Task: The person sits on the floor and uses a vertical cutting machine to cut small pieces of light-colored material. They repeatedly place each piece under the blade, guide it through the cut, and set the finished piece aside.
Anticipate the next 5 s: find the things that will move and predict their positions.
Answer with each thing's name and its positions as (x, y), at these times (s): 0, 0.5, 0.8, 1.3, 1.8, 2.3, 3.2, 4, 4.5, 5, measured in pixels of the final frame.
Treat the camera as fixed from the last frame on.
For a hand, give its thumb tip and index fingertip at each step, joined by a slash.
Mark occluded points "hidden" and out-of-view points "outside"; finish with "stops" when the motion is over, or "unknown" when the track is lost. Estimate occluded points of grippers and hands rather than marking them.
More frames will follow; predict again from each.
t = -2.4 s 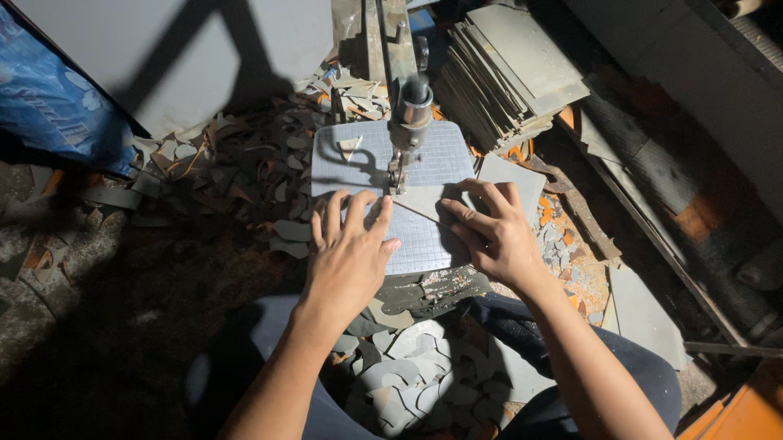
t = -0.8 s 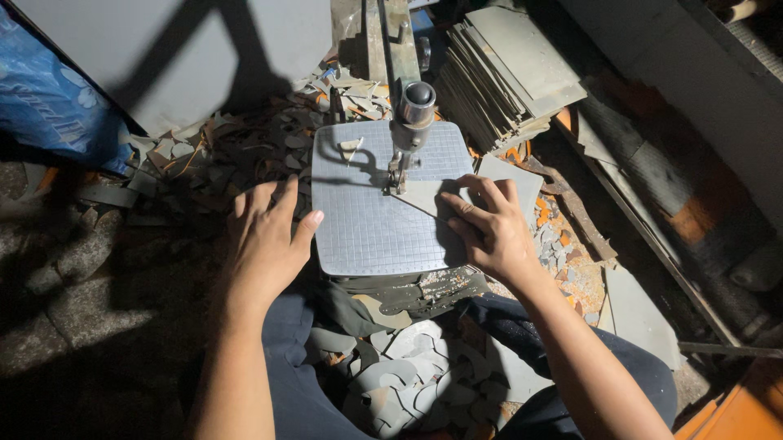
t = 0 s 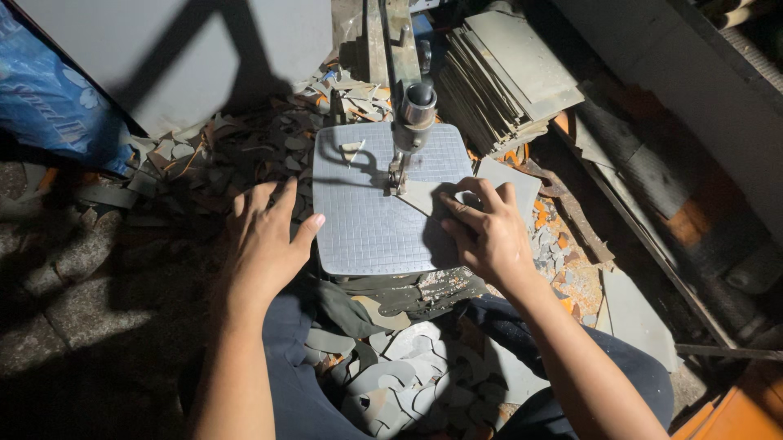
light gray curved sheet piece: (428, 199) (429, 199) (428, 199) (429, 198) (442, 204) (434, 241) (413, 233) (410, 232) stops
left hand: (319, 221)/(292, 183) (319, 223)/(291, 184) (318, 224)/(292, 185) (318, 224)/(289, 186) (321, 224)/(294, 186) (430, 310)/(420, 254) (413, 302)/(402, 250) (409, 299)/(398, 248) stops
right hand: (447, 224)/(440, 198) (446, 222)/(442, 197) (447, 222)/(441, 199) (444, 221)/(441, 201) (435, 235)/(448, 212) (451, 261)/(452, 217) (430, 240)/(424, 202) (427, 238)/(421, 199) (426, 235)/(420, 197) (426, 231)/(419, 196)

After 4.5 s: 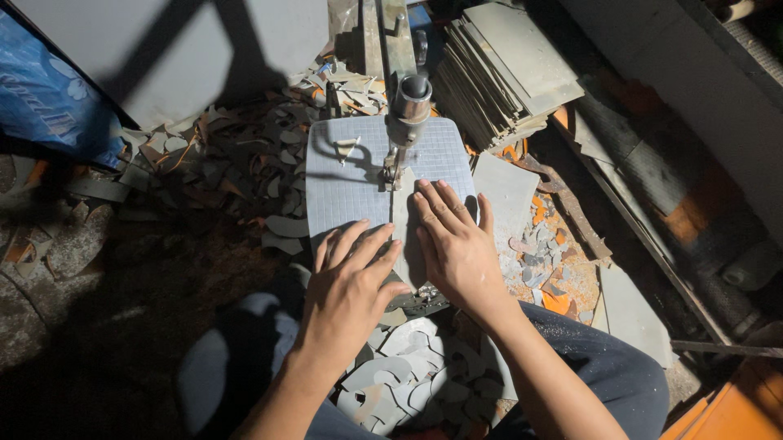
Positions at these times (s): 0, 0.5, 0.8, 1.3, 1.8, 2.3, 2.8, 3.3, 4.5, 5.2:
light gray curved sheet piece: (407, 226) (409, 224) (410, 223) (409, 221) (408, 219) (408, 218) (408, 215) (407, 211) stops
right hand: (424, 232)/(418, 193) (424, 227)/(417, 192) (425, 226)/(418, 190) (424, 223)/(418, 187) (424, 220)/(419, 185) (423, 218)/(418, 182) (421, 217)/(419, 180) (420, 213)/(419, 177) (421, 207)/(422, 169) (423, 203)/(421, 165)

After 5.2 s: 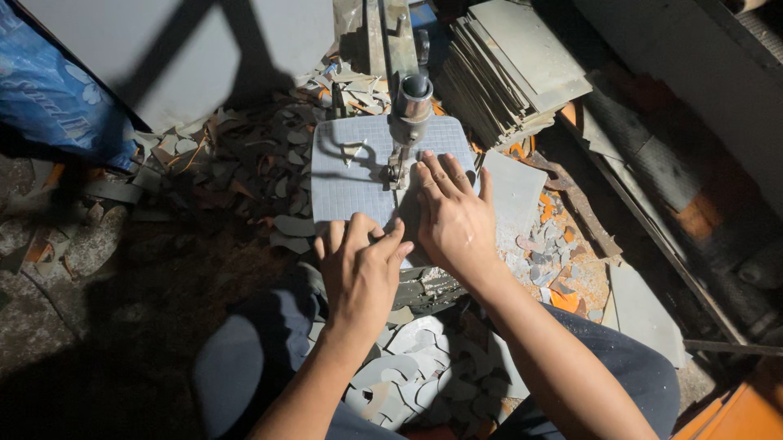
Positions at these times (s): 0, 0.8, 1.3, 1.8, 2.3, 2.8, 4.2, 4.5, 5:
light gray curved sheet piece: (410, 203) (408, 200) (409, 199) (409, 197) (407, 197) (412, 213) (408, 235) (417, 236) (416, 235)
left hand: (411, 247)/(402, 225) (408, 244)/(400, 220) (408, 242)/(400, 217) (408, 239)/(400, 214) (407, 238)/(400, 213) (420, 257)/(407, 232) (383, 241)/(367, 213) (401, 249)/(376, 205) (400, 250)/(376, 206)
right hand: (426, 201)/(424, 163) (425, 201)/(423, 160) (425, 197)/(422, 157) (426, 193)/(423, 157) (423, 195)/(423, 156) (425, 215)/(423, 176) (448, 271)/(452, 246) (473, 273)/(479, 239) (466, 243)/(481, 195)

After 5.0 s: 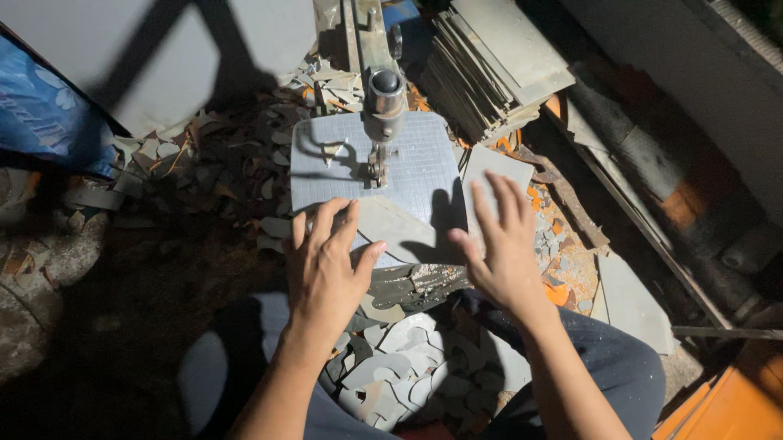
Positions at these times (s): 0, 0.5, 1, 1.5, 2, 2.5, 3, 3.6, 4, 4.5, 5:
light gray curved sheet piece: (398, 230) (396, 228) (393, 225) (393, 218) (398, 214) (398, 212) (398, 211) (399, 209) stops
left hand: (382, 246)/(357, 203) (382, 244)/(356, 204) (380, 241)/(358, 201) (389, 244)/(358, 205) (384, 236)/(363, 208) (385, 233)/(364, 207) (385, 230)/(362, 205) (386, 227)/(365, 206) (385, 224)/(364, 200) (385, 222)/(363, 196) (382, 218)/(362, 191)
right hand: (448, 237)/(462, 188) (445, 268)/(442, 233) (436, 270)/(433, 238) (441, 253)/(431, 228) (446, 238)/(437, 209) (446, 234)/(437, 205) (447, 232)/(438, 203) (445, 227)/(438, 202) stops

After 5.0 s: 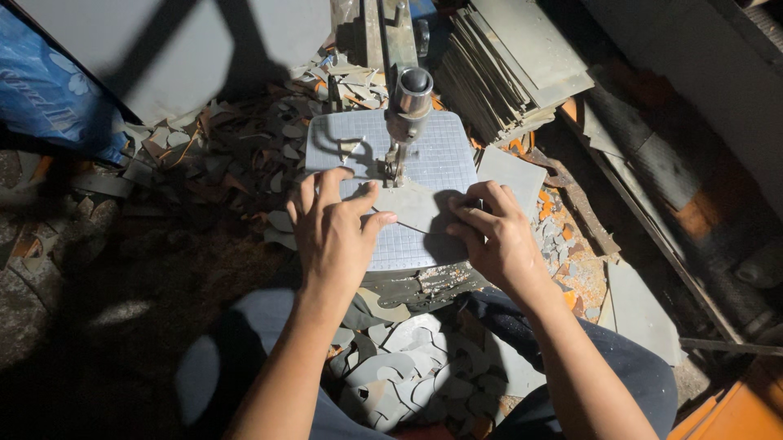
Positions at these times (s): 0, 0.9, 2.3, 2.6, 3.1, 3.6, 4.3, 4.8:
left hand: (393, 218)/(375, 189) (387, 215)/(371, 183) (413, 244)/(378, 203) (406, 241)/(382, 202) (404, 239)/(379, 201) (403, 236)/(381, 199) (400, 230)/(380, 198) (400, 227)/(378, 194)
right hand: (454, 229)/(449, 206) (443, 232)/(446, 209) (433, 230)/(438, 211) (435, 230)/(442, 209) (430, 231)/(439, 211) (431, 228)/(439, 210) (427, 227)/(437, 207) (422, 226)/(434, 207)

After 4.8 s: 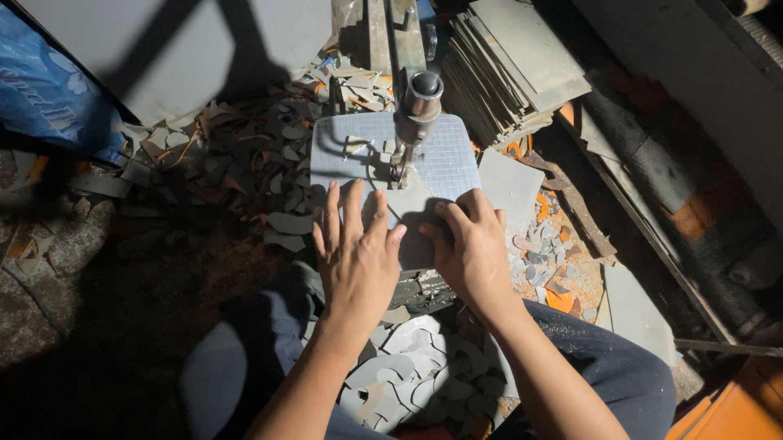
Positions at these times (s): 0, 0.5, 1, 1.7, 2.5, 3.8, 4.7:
left hand: (403, 229)/(381, 196) (396, 225)/(378, 192) (399, 223)/(380, 190) (402, 216)/(382, 186) (402, 213)/(381, 182) (398, 205)/(381, 174) (429, 244)/(378, 194)
right hand: (425, 228)/(436, 210) (422, 228)/(435, 210) (419, 227)/(433, 211) (420, 225)/(431, 211) (408, 231)/(423, 213) (421, 250)/(421, 226) (443, 179)/(432, 152)

